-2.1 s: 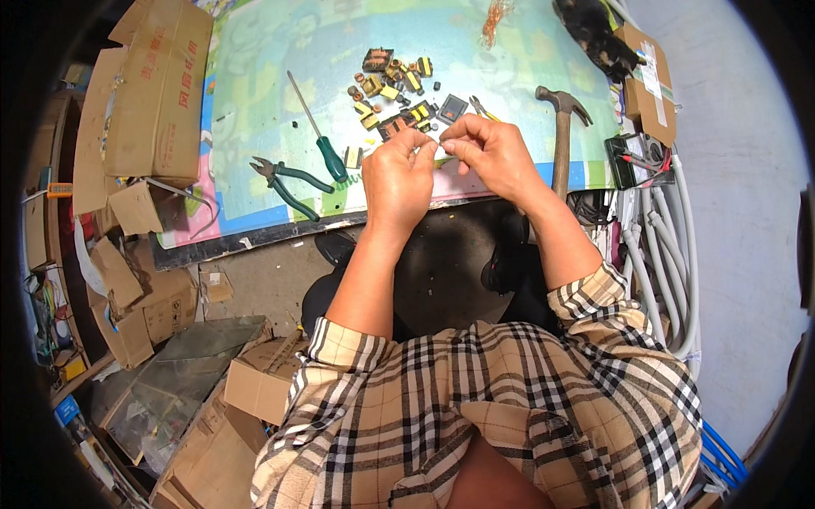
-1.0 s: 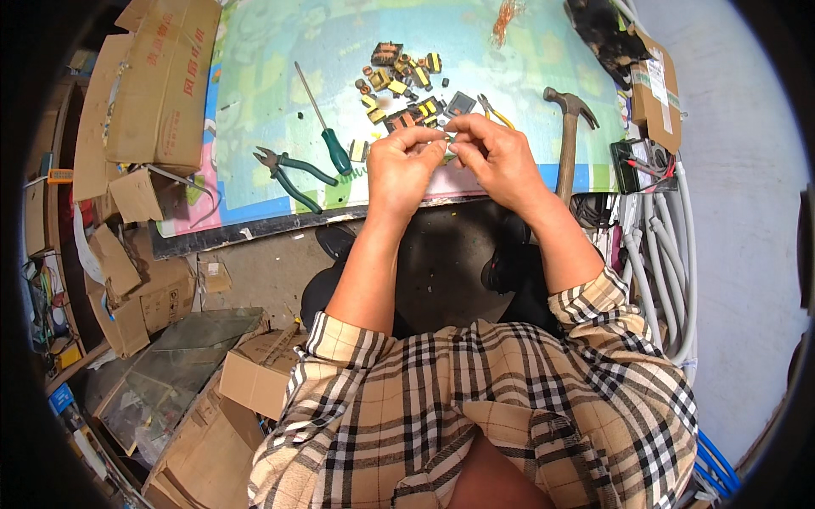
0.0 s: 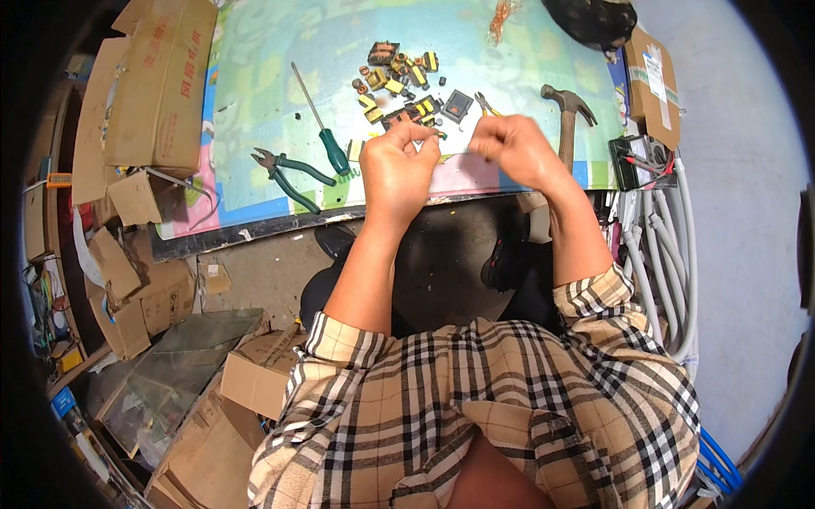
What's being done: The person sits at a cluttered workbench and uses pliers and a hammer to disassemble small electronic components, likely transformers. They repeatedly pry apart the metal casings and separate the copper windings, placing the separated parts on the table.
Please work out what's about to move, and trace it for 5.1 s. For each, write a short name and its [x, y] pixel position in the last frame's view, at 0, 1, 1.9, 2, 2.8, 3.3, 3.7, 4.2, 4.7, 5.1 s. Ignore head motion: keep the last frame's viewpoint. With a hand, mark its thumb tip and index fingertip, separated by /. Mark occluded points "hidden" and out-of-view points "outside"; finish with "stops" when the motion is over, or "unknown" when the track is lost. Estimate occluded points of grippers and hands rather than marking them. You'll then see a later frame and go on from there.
small transformer bobbin: [441, 135] [438, 130] [429, 132] [434, 132] [431, 131] [442, 143] [446, 153] stops
thin copper wire strand: [455, 130] [445, 137] [452, 166] [479, 118] hidden hidden [451, 145] [464, 131] [475, 123] [470, 130]
left hand: [435, 139]/[433, 138] [432, 133]/[432, 131] [424, 132]/[423, 129] [427, 132]/[426, 131] [424, 132]/[426, 130] [443, 145]/[434, 143] [448, 154]/[442, 151] [448, 151]/[441, 147] [448, 158]/[444, 154] [460, 162]/[450, 165]
right hand: [474, 143]/[478, 149] [451, 141]/[451, 142] [459, 163]/[458, 169] [482, 121]/[474, 128] [467, 124]/[460, 107] [456, 144]/[453, 139] [463, 141]/[458, 137] [475, 129]/[470, 127] [485, 124]/[480, 121] [478, 128]/[475, 126]

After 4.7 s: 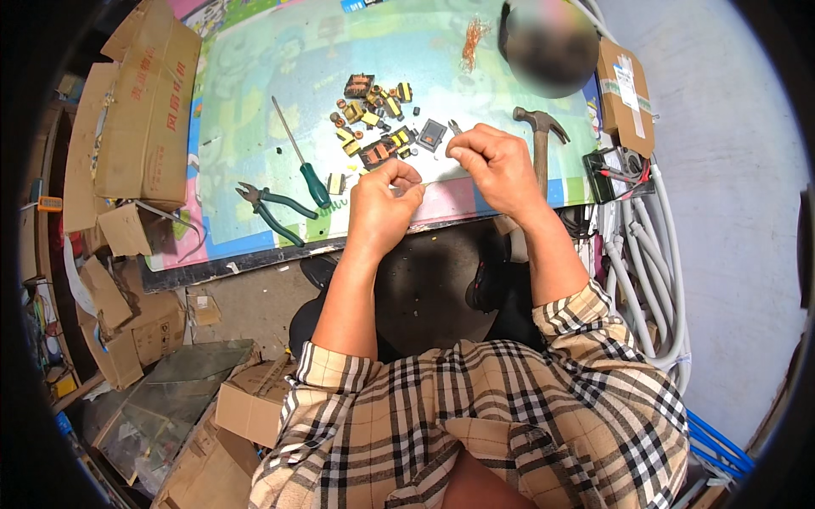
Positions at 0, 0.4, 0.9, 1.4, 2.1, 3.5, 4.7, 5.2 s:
small transformer bobbin: [420, 186] [421, 184] [423, 181] [424, 179] hidden [414, 181] [415, 180] [403, 175]
thin copper wire strand: [447, 154] [442, 161] [465, 138] [454, 151] [440, 170] hidden [431, 168] [446, 173]
left hand: [423, 188]/[419, 185] [434, 192]/[426, 195] [428, 187]/[425, 184] [423, 182]/[420, 182] [426, 185]/[424, 185] [411, 177]/[410, 172] [412, 184]/[406, 181] [402, 180]/[396, 178]
right hand: [457, 154]/[452, 151] [450, 158]/[447, 156] [474, 138]/[467, 137] [431, 184]/[423, 171] [447, 164]/[444, 164] [426, 174]/[420, 161] [435, 173]/[439, 169] [455, 166]/[457, 165]

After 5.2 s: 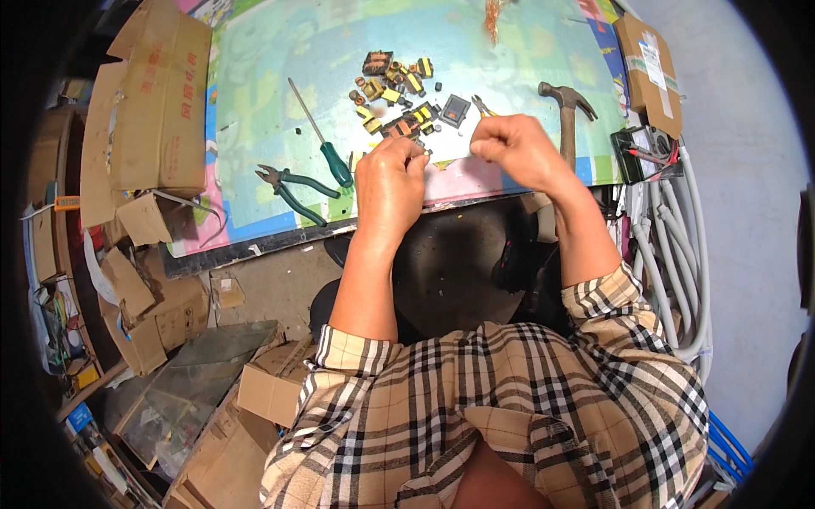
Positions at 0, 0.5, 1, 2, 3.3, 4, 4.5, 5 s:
small transformer bobbin: [425, 151] [427, 150] [441, 163] [420, 152] [435, 159] [423, 145] [427, 145] [435, 147]
thin copper wire strand: [470, 149] hidden hidden hidden [449, 135] [443, 142] [439, 146] [447, 135]
right hand: [480, 142]/[481, 141] [461, 148]/[453, 132] [456, 155]/[459, 152] [470, 141]/[467, 141] [455, 145]/[457, 142] [466, 137]/[460, 125] [450, 148]/[445, 136] [451, 136]/[450, 136]

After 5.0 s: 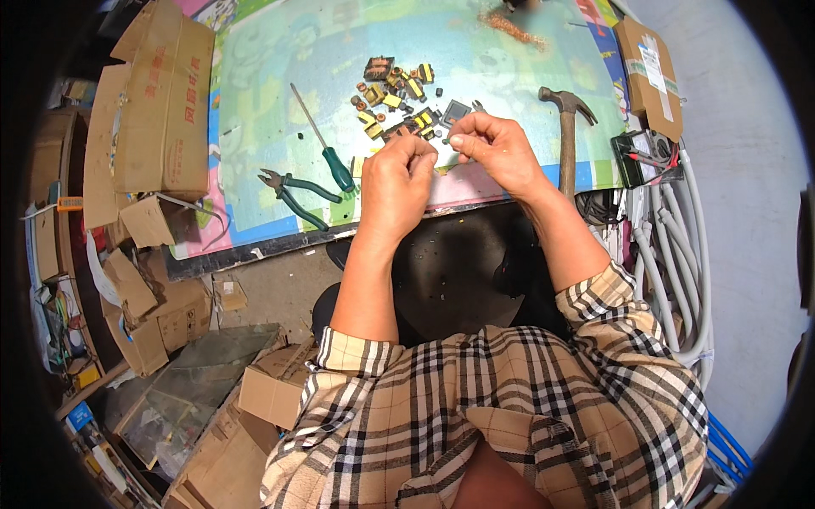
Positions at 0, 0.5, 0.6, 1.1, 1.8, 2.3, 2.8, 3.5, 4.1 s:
small transformer bobbin: [436, 153] [443, 155] [441, 159] [448, 158] [413, 143] hidden hidden hidden hidden
thin copper wire strand: [448, 141] [448, 155] [444, 158] [446, 156] [449, 153] [466, 130] [439, 207] [434, 148] [467, 117]
left hand: [432, 158]/[425, 153] [438, 153]/[432, 152] [433, 152]/[429, 154] [441, 155]/[439, 148] [411, 142]/[412, 153] [402, 141]/[401, 149] [354, 136]/[361, 137] [392, 133]/[395, 138] [475, 151]/[459, 134]
right hand: [452, 142]/[451, 142] [448, 155]/[448, 155] [447, 159]/[448, 159] [448, 164]/[454, 166] [455, 155]/[456, 151] [469, 132]/[465, 130] [459, 209]/[456, 208] [443, 158]/[445, 146] [495, 105]/[486, 124]

